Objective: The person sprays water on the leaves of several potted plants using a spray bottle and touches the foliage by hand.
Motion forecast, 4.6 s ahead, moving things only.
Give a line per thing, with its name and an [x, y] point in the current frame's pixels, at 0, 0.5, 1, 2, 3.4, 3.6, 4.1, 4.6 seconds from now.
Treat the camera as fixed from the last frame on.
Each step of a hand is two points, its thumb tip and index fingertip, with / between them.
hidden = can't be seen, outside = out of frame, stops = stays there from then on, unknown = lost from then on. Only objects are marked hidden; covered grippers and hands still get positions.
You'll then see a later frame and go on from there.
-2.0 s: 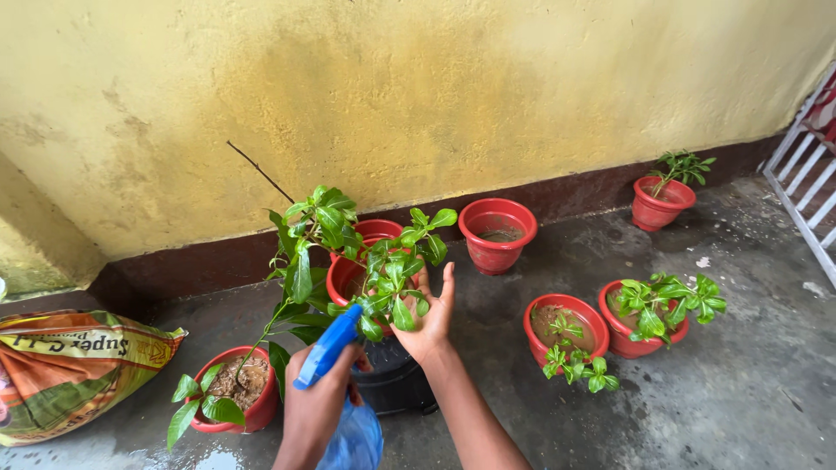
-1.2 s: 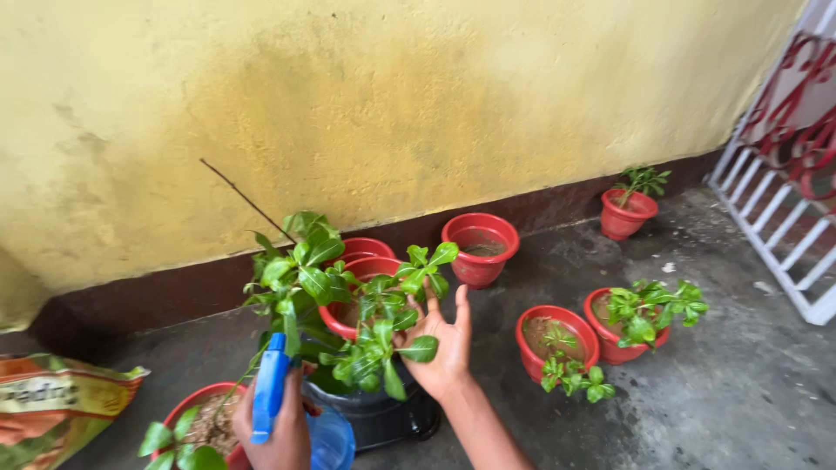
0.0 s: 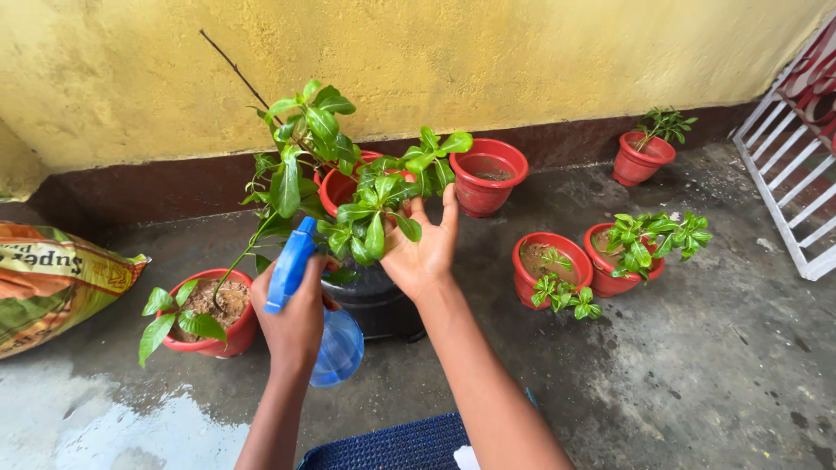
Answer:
blue spray bottle: [323, 319] [330, 312] [327, 310] [316, 313] [324, 339] [324, 337] [320, 331] [318, 342]
left hand: [319, 254]/[328, 259] [324, 238]/[334, 246] [338, 239]/[335, 234] [333, 243]/[331, 249] [359, 255]/[352, 267] [362, 257]/[352, 264] [357, 250]/[347, 271] [354, 251]/[349, 279]

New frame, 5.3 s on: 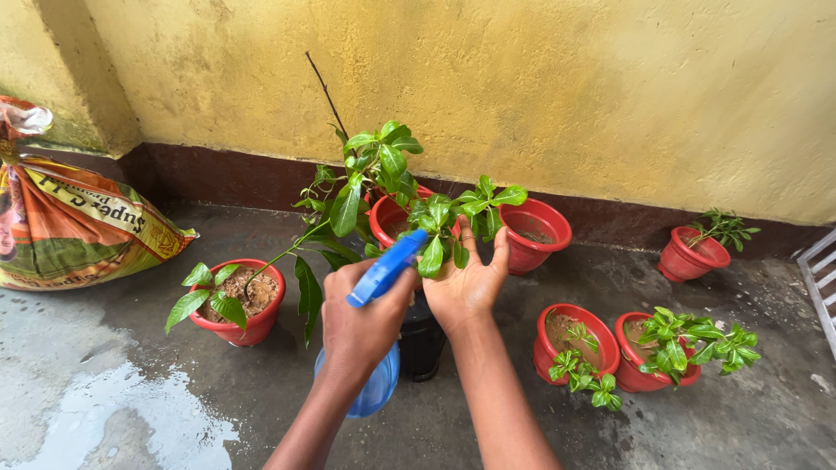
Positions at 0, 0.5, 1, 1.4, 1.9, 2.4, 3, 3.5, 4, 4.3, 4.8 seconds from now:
blue spray bottle: [366, 334] [337, 322] [326, 331] [322, 332] [332, 338] [337, 360] [345, 360] [348, 366] [350, 362] [346, 359] [347, 326]
left hand: [410, 269]/[404, 291] [368, 248]/[364, 266] [355, 252]/[348, 273] [350, 253]/[347, 262] [368, 257]/[361, 264] [379, 272]/[361, 280] [395, 276]/[373, 279] [404, 273]/[383, 287] [396, 275]/[385, 280] [397, 273]/[380, 283] [381, 253]/[376, 258]
right hand: [508, 229]/[461, 215] [505, 227]/[461, 213] [508, 226]/[462, 216] [508, 255]/[474, 260] [479, 241]/[420, 228] [477, 230]/[423, 218] stops

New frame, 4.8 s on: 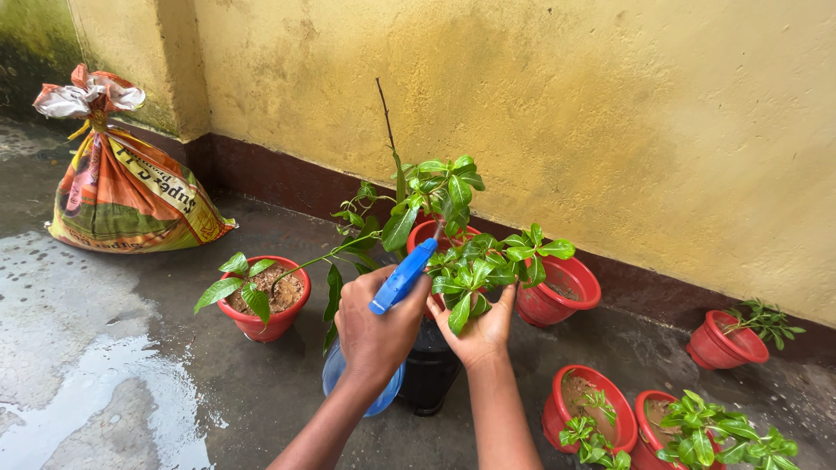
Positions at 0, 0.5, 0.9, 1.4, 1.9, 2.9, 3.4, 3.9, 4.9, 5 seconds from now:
blue spray bottle: [375, 339] [378, 332] [381, 324] [382, 326] [378, 325] [379, 324] [390, 341] [407, 350] [411, 366] [408, 359]
left hand: [422, 275]/[414, 279] [419, 270]/[413, 277] [420, 269]/[413, 274] [429, 269]/[422, 279] [421, 259]/[417, 275] [425, 262]/[417, 273] [446, 284]/[430, 273] [480, 299]/[458, 296] [483, 311]/[462, 312] [472, 305]/[455, 304]
right hand: [515, 271]/[465, 253] [515, 272]/[464, 255] [514, 272]/[463, 256] [515, 271]/[461, 254] [517, 274]/[463, 256] [516, 273]/[460, 258] [569, 287]/[533, 275] [566, 282]/[516, 257] [566, 282]/[511, 264] [560, 281]/[510, 266]

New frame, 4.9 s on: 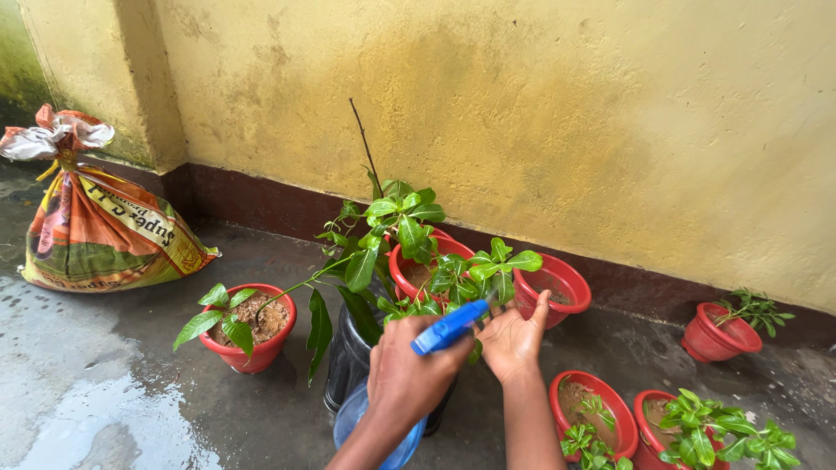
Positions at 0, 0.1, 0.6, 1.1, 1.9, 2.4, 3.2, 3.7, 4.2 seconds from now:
blue spray bottle: [398, 394] [395, 388] [383, 356] [385, 381] [423, 396] [442, 409] [433, 413] [416, 416] [414, 435]
left hand: [467, 333]/[448, 333] [456, 327]/[440, 325] [410, 284]/[396, 275] [427, 318]/[416, 282] [368, 283]/[365, 276] [371, 294]/[375, 285] [370, 319]/[376, 307] [373, 316]/[380, 306] [369, 311]/[374, 302]
right hand: [552, 291]/[497, 276] [546, 291]/[496, 278] [434, 304]/[446, 271] [387, 356]/[411, 297] [463, 315]/[428, 313] [476, 323]/[448, 319] [468, 322]/[440, 318] [454, 336]/[423, 329] [425, 349]/[404, 356]

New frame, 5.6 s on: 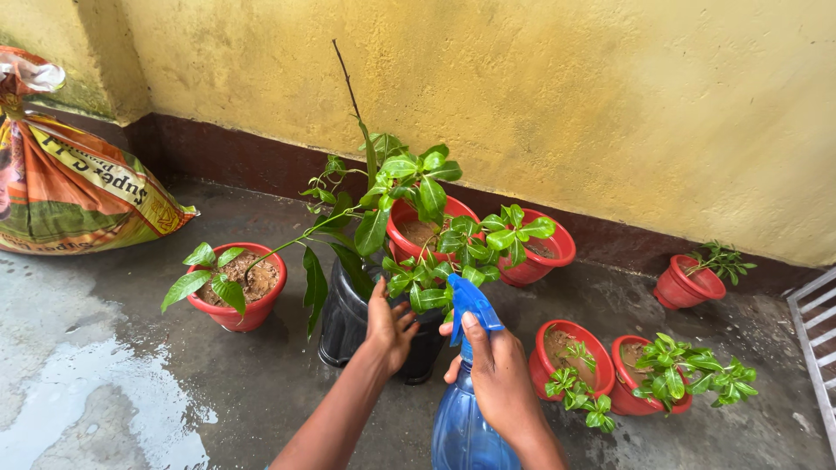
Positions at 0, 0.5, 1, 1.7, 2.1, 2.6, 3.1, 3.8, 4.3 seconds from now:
blue spray bottle: [468, 394] [457, 397] [463, 394] [491, 379] [494, 384] [492, 386] [479, 397] stops
left hand: [382, 278]/[393, 286] [356, 257]/[388, 254] [353, 257]/[386, 255] [393, 278]/[448, 285] [376, 266]/[440, 269] [365, 257]/[429, 264] [352, 249]/[422, 254] stops
right hand: [471, 315]/[452, 323] [445, 312]/[440, 328] [457, 307]/[452, 318] [511, 294]/[495, 303] [514, 297]/[495, 303] [509, 301]/[488, 305] [484, 318]/[464, 318] stops

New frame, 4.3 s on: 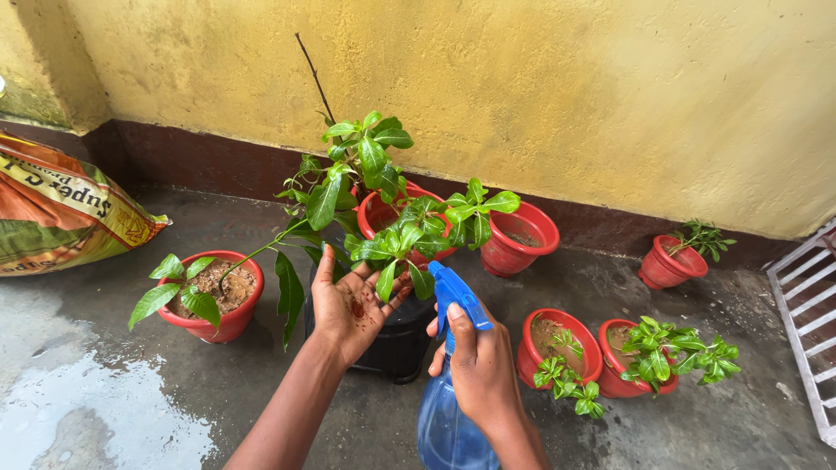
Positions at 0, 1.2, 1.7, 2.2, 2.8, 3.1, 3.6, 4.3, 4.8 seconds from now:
blue spray bottle: [455, 386] [474, 332] [474, 342] [469, 349] [467, 342] [463, 351] [424, 353] [375, 340] [371, 396]
left hand: [323, 244]/[392, 248] [326, 231]/[362, 233] [318, 230]/[357, 236] [312, 231]/[357, 236] [332, 243]/[371, 255] [341, 253]/[375, 271] [399, 324]/[382, 274] [404, 350]/[374, 282] [407, 345]/[391, 339]
right hand: [454, 304]/[435, 313] [507, 260]/[489, 261] [505, 271]/[485, 272] [494, 276]/[475, 278] [489, 271]/[470, 274] [482, 272]/[463, 276] [449, 277]/[435, 275] [336, 353]/[389, 288] [506, 288]/[440, 274]

